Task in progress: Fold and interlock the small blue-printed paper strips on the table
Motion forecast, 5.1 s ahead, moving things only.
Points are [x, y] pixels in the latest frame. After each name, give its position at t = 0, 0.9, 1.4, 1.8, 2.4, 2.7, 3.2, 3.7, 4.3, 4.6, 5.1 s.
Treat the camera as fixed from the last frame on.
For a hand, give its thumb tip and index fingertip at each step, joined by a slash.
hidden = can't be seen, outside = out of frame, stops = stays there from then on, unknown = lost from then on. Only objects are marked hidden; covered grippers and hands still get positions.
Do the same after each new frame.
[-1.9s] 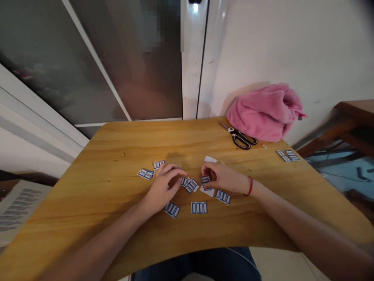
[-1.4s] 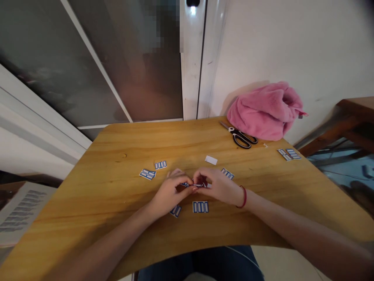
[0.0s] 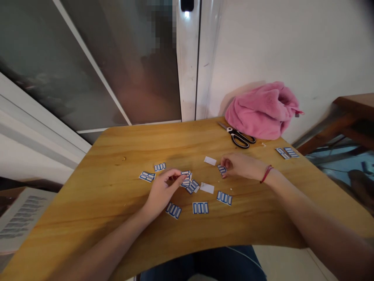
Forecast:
blue-printed paper strip: [186, 176] [187, 177] [189, 179] [193, 184] [173, 165] [178, 170] [181, 172] [184, 174] [202, 168] [204, 166] [200, 169]
blue-printed paper strip: [223, 170] [223, 169] [203, 183] [195, 181] hidden hidden hidden hidden hidden hidden hidden
blue-printed paper strip: [224, 198] [224, 198] [224, 198] [224, 198] [224, 198] [224, 198] [225, 198] [198, 175] hidden hidden hidden
left hand: [185, 175]/[183, 181] [186, 176]/[184, 181] [188, 178]/[186, 184] [192, 187]/[191, 187] [172, 165]/[171, 170] [177, 170]/[176, 175] [180, 172]/[178, 176] [184, 175]/[181, 180] [177, 172]/[181, 172] [182, 184]/[181, 179] [177, 178]/[178, 180]
right hand: [222, 177]/[223, 168] [221, 173]/[224, 169] [203, 187]/[209, 175] [192, 189]/[197, 181] [191, 194]/[191, 192] [214, 200]/[214, 193] [225, 204]/[223, 194] [195, 182]/[199, 174] [199, 171]/[206, 168] [201, 169]/[205, 168] [199, 172]/[202, 172]

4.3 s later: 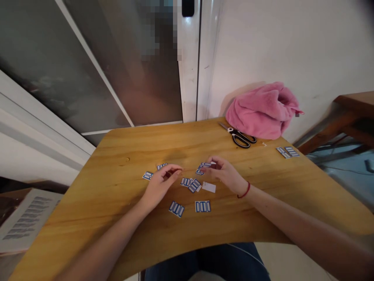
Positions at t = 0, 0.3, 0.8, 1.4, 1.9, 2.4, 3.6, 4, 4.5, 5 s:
blue-printed paper strip: [205, 167] [206, 166] [202, 168] [194, 183] [193, 183] [193, 175] [192, 174] [192, 176] [206, 171] [271, 151]
left hand: [180, 171]/[184, 171] [184, 183]/[183, 178] [180, 177]/[181, 179] [187, 181]/[186, 176] [188, 180]/[188, 176] [189, 179]/[189, 177] [189, 178]/[192, 175] [190, 178]/[191, 178] stops
right hand: [201, 170]/[208, 168] [203, 168]/[207, 167] [201, 171]/[204, 172] [196, 179]/[195, 189] [195, 185]/[191, 187] [198, 175]/[194, 174] [195, 178]/[194, 178] [195, 178]/[195, 174] [213, 166]/[211, 168] [274, 151]/[277, 151]

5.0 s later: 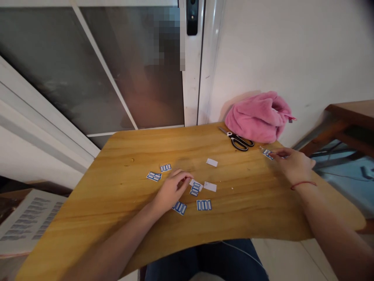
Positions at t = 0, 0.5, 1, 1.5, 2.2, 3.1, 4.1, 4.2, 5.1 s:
blue-printed paper strip: [165, 168] [166, 168] [166, 167] [179, 171] [187, 174] [201, 164] [202, 164] [202, 165] [191, 172]
blue-printed paper strip with white back: [212, 162] [212, 162] [212, 162] [205, 170] [198, 177] hidden hidden hidden hidden
blue-printed paper strip with white back: [196, 185] [196, 185] [196, 185] [196, 185] [196, 185] [194, 186] [190, 176] [190, 177] hidden
left hand: [189, 178]/[194, 179] [175, 167]/[179, 166] [164, 169]/[161, 164] [175, 170]/[175, 170] [186, 172]/[184, 172] [192, 187]/[191, 184] [183, 178]/[190, 179] [183, 179]/[190, 180] [185, 172]/[185, 173]
right hand: [270, 154]/[273, 154] [272, 154]/[274, 154] [212, 162]/[215, 159] [204, 171]/[206, 171] [199, 177]/[202, 176] [202, 165]/[205, 167] [203, 166]/[206, 167] [203, 166]/[206, 167] [211, 190]/[210, 184]

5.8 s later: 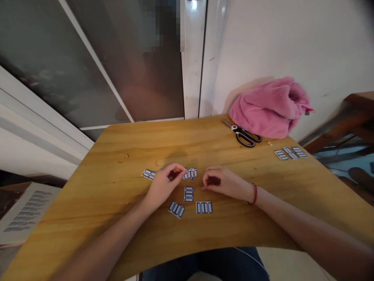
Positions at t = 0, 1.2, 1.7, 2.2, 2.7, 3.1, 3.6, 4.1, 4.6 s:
blue-printed paper strip: [191, 173] [188, 171] [192, 174] [194, 178] stops
blue-printed paper strip: [204, 207] [201, 205] [200, 186] hidden hidden hidden hidden hidden hidden
left hand: [186, 172]/[185, 174] [183, 169]/[182, 171] [186, 173]/[186, 175] [193, 181]/[193, 176] [193, 179]/[194, 177] [194, 182]/[196, 179] [190, 176]/[190, 177] [191, 177]/[191, 179] [192, 177]/[193, 180]
right hand: [204, 186]/[205, 187] [202, 211]/[198, 203] [200, 191]/[203, 187] [198, 180]/[200, 182] [196, 180]/[201, 190] [197, 181]/[204, 189] [209, 164]/[210, 172] [207, 165]/[207, 174] [201, 175]/[198, 176]

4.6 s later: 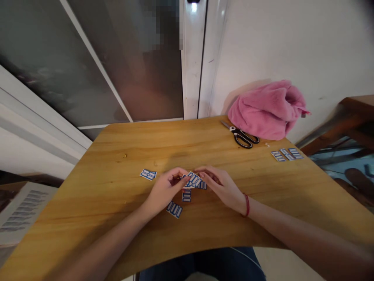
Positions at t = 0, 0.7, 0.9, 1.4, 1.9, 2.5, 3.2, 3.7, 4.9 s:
blue-printed paper strip: [193, 180] [193, 179] [193, 179] [198, 173] [198, 172] [193, 188] [197, 179] [195, 181] [195, 182]
blue-printed paper strip: [186, 195] [186, 195] [186, 195] [186, 193] [187, 180] hidden hidden hidden hidden
left hand: [191, 177]/[191, 180] [189, 176]/[189, 179] [188, 177]/[189, 175] [187, 198]/[187, 187] [185, 178]/[182, 178] [190, 179]/[182, 180] [175, 210]/[176, 198] [172, 210]/[176, 203] [170, 202]/[171, 200]
right hand: [200, 175]/[197, 177] [196, 179]/[201, 188] [197, 177]/[198, 187] [201, 171]/[204, 183] [201, 170]/[204, 183] [193, 188]/[203, 200] [198, 178]/[207, 194] [196, 180]/[208, 195] [196, 182]/[209, 196]

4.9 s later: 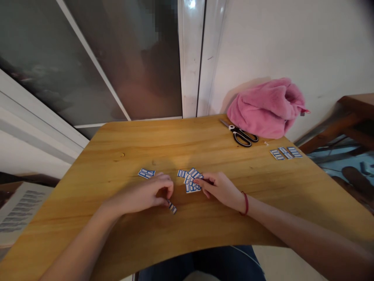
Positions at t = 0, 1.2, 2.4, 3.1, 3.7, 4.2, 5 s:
blue-printed paper strip: [193, 181] [188, 196] [193, 180] [193, 197] [192, 180] [194, 193] [192, 199]
blue-printed paper strip: [172, 207] [191, 190] hidden hidden hidden hidden hidden
left hand: [169, 201]/[170, 200] [189, 183]/[182, 183] [193, 188]/[195, 171] [196, 202]/[203, 193] [188, 186]/[195, 177] [188, 195]/[193, 194] [189, 201]/[188, 203]
right hand: [195, 181]/[208, 195] [190, 198]/[198, 206] [196, 181]/[199, 194] [194, 208]/[195, 216] [199, 184]/[200, 192] [197, 196]/[192, 195] [195, 201]/[192, 198]

